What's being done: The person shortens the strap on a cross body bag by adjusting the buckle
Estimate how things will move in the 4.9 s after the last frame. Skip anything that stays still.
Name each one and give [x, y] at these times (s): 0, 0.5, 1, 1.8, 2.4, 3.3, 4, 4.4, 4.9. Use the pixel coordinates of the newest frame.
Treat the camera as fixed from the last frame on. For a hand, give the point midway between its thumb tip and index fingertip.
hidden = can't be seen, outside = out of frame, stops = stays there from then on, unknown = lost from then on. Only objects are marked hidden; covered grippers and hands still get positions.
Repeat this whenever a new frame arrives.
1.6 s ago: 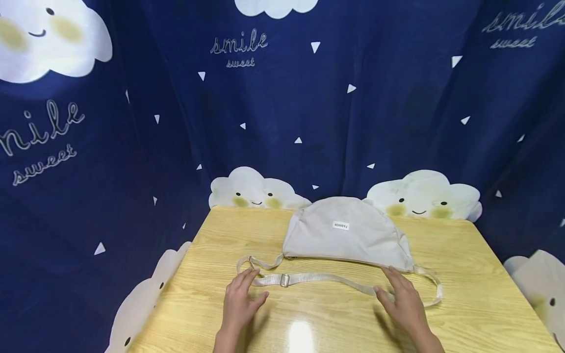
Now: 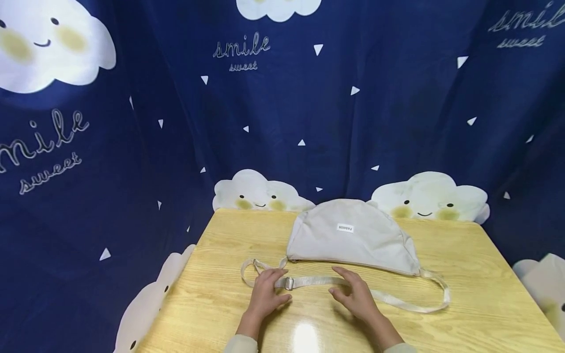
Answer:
cream crossbody bag strap with metal buckle: [290, 283] [290, 283] [290, 281] [292, 285] [294, 287] [301, 287] [309, 288] stops
left hand: [292, 284] [293, 284] [291, 283] [294, 286] [295, 287] [304, 288] [310, 288] stops
right hand: [333, 279] [325, 278] [322, 276] [318, 281] [320, 284] [330, 280] [340, 284] stops

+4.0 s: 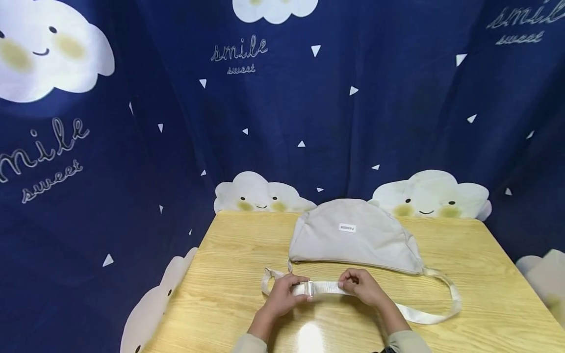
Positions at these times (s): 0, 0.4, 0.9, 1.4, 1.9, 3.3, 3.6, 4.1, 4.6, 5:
left hand: [312, 288] [314, 289] [315, 286] [317, 287] [316, 287] [323, 287] [321, 282] [323, 286] [320, 284] [324, 288]
right hand: [342, 284] [341, 284] [341, 286] [340, 286] [338, 286] [332, 285] [332, 284] [331, 285] [337, 286] [331, 284]

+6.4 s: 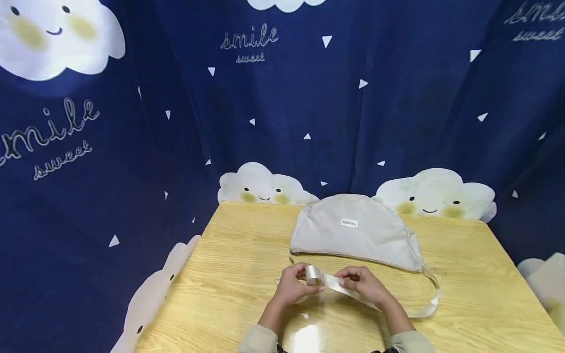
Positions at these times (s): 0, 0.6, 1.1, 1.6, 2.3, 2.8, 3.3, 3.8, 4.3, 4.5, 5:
left hand: [322, 279] [325, 283] [325, 283] [325, 286] [325, 286] [326, 284] [325, 287] [328, 286] stops

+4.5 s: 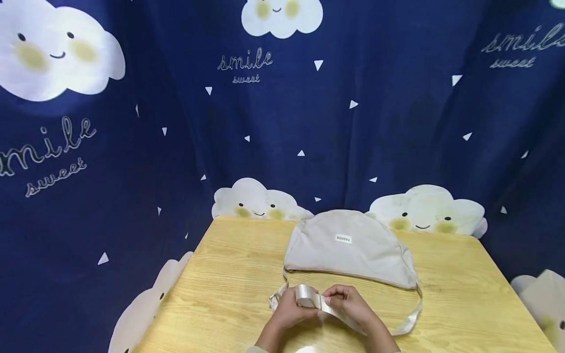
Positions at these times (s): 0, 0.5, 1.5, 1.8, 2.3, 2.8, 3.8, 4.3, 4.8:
right hand: [327, 299] [326, 299] [332, 303] [329, 301] [330, 296] [327, 299] [344, 308] [337, 300] [330, 301]

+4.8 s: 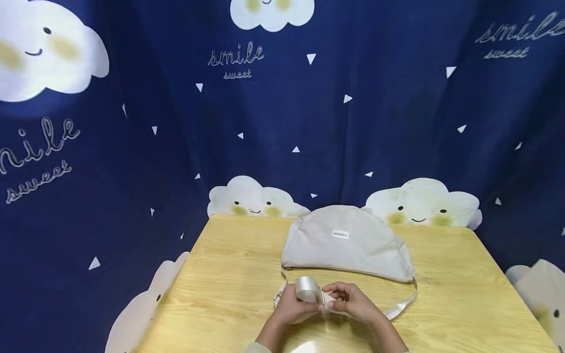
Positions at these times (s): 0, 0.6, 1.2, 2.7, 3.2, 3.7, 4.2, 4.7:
cream crossbody bag strap with metal buckle: [313, 292] [310, 299] [312, 294] [319, 292] [319, 294] [322, 298] [327, 298] [328, 294]
left hand: [322, 300] [317, 304] [317, 299] [306, 303] [311, 307] [310, 306] [304, 300] [293, 297]

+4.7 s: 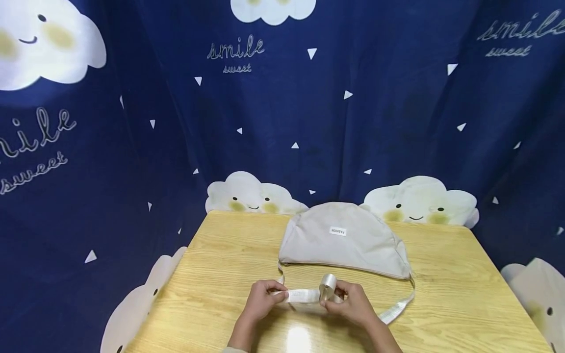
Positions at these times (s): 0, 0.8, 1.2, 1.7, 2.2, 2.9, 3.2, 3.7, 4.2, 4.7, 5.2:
left hand: [291, 293] [311, 303] [311, 304] [306, 300] [293, 294] [293, 297] [310, 298] [314, 301] [307, 296] [296, 294] [297, 294]

